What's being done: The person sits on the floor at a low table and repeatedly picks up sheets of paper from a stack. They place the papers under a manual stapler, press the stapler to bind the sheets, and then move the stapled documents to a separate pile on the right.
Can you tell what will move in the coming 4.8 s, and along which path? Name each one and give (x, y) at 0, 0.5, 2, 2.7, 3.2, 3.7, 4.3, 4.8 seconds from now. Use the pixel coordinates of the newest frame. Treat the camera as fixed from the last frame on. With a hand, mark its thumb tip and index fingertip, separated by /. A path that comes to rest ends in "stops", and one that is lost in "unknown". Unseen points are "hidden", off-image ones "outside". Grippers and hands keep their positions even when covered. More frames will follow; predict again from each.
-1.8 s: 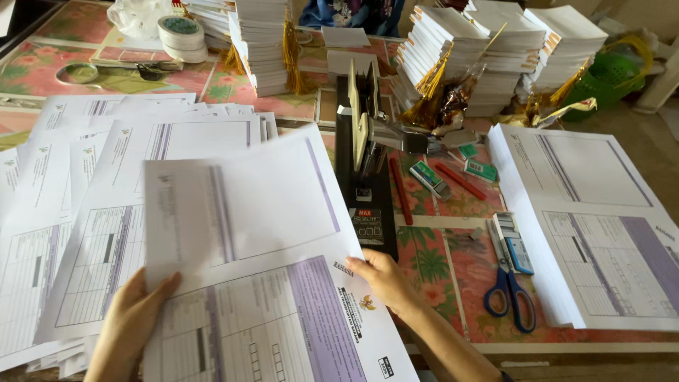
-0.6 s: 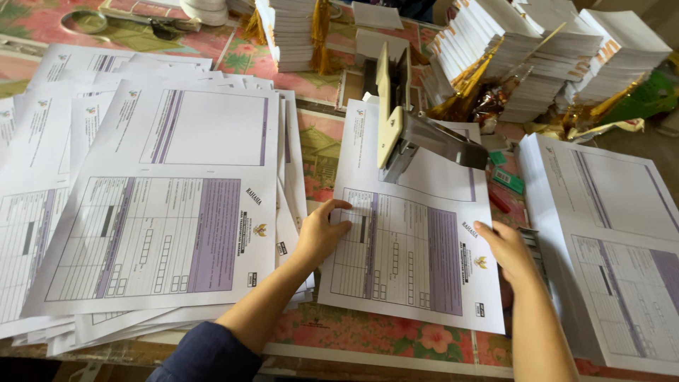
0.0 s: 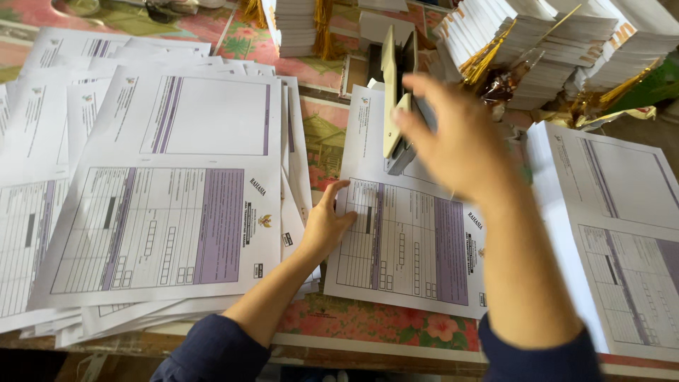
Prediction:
white and purple printed form set: (412, 199) (401, 199) (302, 172) (199, 173) stops
white and purple printed form set: (631, 228) (631, 228) (631, 228) (647, 234) (649, 227) (480, 303) (487, 265) (513, 228)
black and cream heavy-duty stapler: (401, 117) (399, 118) (406, 140) stops
left hand: (352, 224)/(349, 194) (357, 203)/(343, 191) (219, 191)/(210, 169) unknown
right hand: (400, 122)/(409, 84) (388, 135)/(401, 120) (551, 181)/(552, 168) (586, 259)/(594, 258) (664, 264)/(658, 276) (385, 335)/(385, 335) (618, 305)/(645, 280) outside

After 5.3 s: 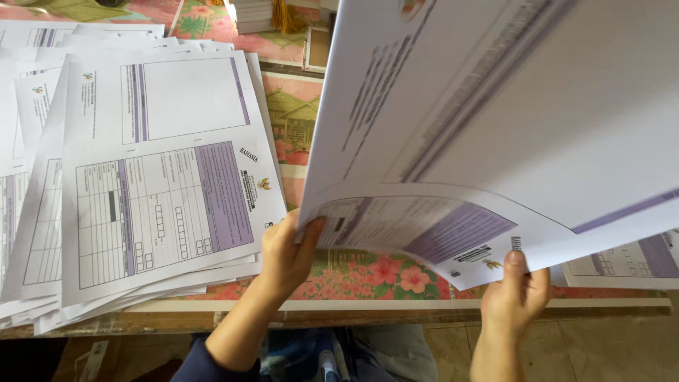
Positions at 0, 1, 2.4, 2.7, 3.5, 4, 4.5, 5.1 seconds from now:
white and purple printed form set: (462, 175) (371, 164) (363, 158) (363, 158) (327, 155) (323, 157) (174, 160) (156, 164)
white and purple printed form set: (626, 260) (626, 260) (626, 260) (626, 260) (626, 260) (626, 260) (626, 260) (554, 144)
black and cream heavy-duty stapler: (359, 101) (359, 101) (351, 83) (354, 76) (355, 77) (353, 86) (359, 110) (359, 110)
left hand: (317, 229)/(315, 220) (314, 181)/(307, 172) (318, 176)/(311, 171) (325, 173)/(316, 162) (265, 170)/(259, 165) (263, 171)/(254, 165) (97, 184)/(88, 176) (116, 211)/(107, 199)
right hand: (517, 260)/(528, 242) (437, 191)/(439, 183) (343, 76)/(353, 38) (328, 123)/(334, 96) (321, 101)/(347, 84) (341, 102)/(341, 85) (525, 203)/(546, 208) (548, 214)/(551, 215)

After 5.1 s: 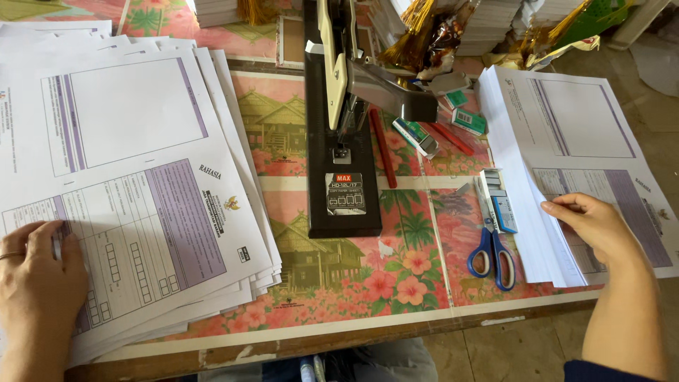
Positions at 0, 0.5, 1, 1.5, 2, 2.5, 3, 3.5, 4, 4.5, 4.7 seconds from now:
white and purple printed form set: (586, 170) (587, 171) (585, 170) (614, 169) (583, 169) (492, 274) (565, 360) (548, 257) (502, 259) (346, 199) (216, 246)
left hand: (70, 245)/(59, 230) (73, 245)/(60, 231) (71, 245)/(59, 230) (70, 245)/(61, 231) (73, 245)/(61, 231) (410, 240)/(388, 236) (363, 257)/(368, 247) (324, 178)/(320, 155) (304, 213)/(287, 195) (187, 247)/(174, 234) (113, 316)/(129, 305)
right hand: (546, 213)/(549, 213) (541, 213)/(549, 214) (551, 211)/(552, 217) (545, 213)/(551, 217) (568, 214)/(566, 217) (380, 316)/(379, 314) (530, 255)/(533, 240) (604, 210)/(613, 181) (614, 235)/(641, 213) (482, 253)/(489, 232) (341, 257)/(342, 260)

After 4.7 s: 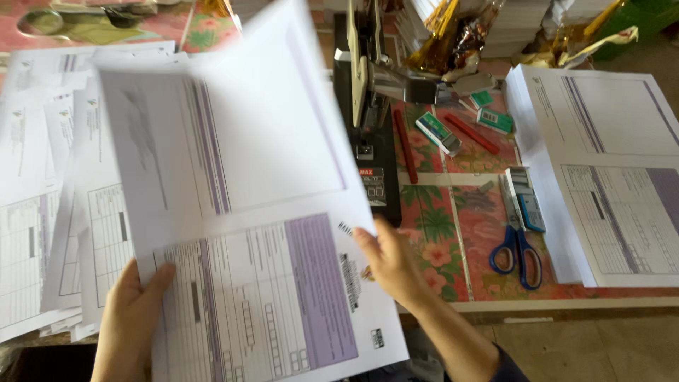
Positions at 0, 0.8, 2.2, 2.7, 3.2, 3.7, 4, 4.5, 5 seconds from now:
white and purple printed form set: (249, 218) (386, 163) (343, 153) (298, 146) (289, 143) (217, 147) (199, 134) stops
black and cream heavy-duty stapler: (366, 106) (366, 106) (357, 85) (361, 86) (371, 93) (368, 113) stops
left hand: (168, 272)/(180, 266) (334, 173)/(325, 167) (327, 170)/(323, 166) (280, 168)/(276, 166) (276, 167)/(273, 160) (178, 176)/(178, 161) (225, 162)/(209, 140) (274, 220)/(275, 194) (275, 269)/(279, 239)
right hand: (358, 238)/(359, 243) (468, 182)/(467, 176) (334, 110)/(353, 76) (333, 90)/(357, 73) (347, 149)/(348, 114) (432, 151)/(433, 138) (429, 248)/(423, 243) (572, 216)/(573, 212) (591, 209)/(591, 217)

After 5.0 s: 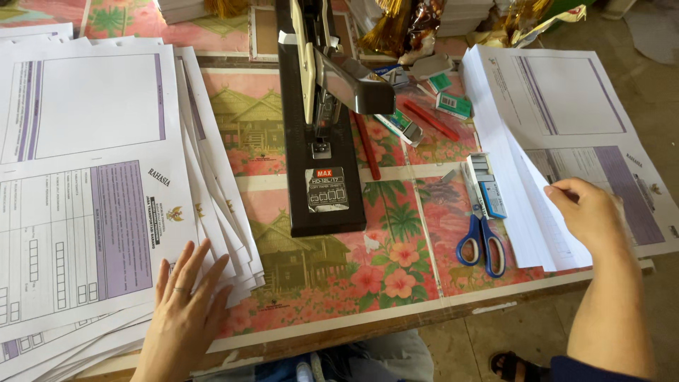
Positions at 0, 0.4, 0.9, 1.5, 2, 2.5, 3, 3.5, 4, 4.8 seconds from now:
white and purple printed form set: (573, 146) (576, 144) (591, 150) (595, 189) (443, 285) (421, 226) (398, 186) (338, 162) (223, 254) (349, 159)
left hand: (226, 300)/(226, 266) (235, 296)/(239, 271) (237, 297)/(245, 275) (376, 272)/(384, 243) (386, 243)/(388, 232) (246, 184)/(235, 145) (256, 187)/(231, 170) (200, 216)/(192, 213) (137, 294)/(139, 279) (289, 173)/(277, 166)
right hand: (551, 195)/(551, 202) (553, 199)/(536, 196) (544, 199)/(545, 204) (512, 227)/(509, 223) (487, 251)/(521, 229) (620, 199)/(656, 150) (568, 200)/(602, 161) (485, 204)/(497, 180) (315, 252)/(317, 248) (433, 179)/(433, 174)

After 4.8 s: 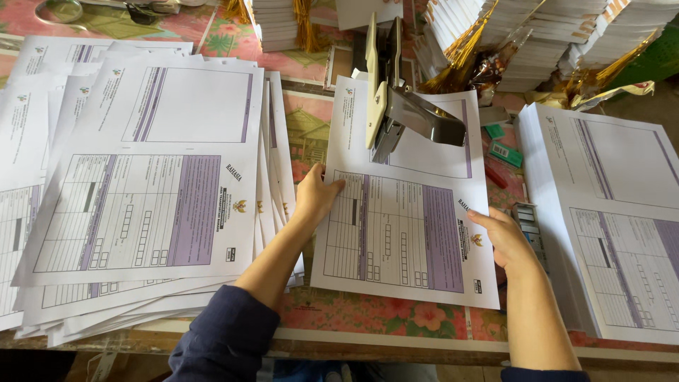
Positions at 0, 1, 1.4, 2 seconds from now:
white and purple printed form set: (408, 183) (416, 186) (354, 173) (344, 172)
left hand: (344, 188)/(334, 181) (347, 188)/(340, 183) (292, 174)/(290, 172) (288, 180)/(283, 173)
right hand: (479, 220)/(479, 216) (354, 178)/(363, 154) (364, 111)/(383, 100) (360, 169)/(374, 131)

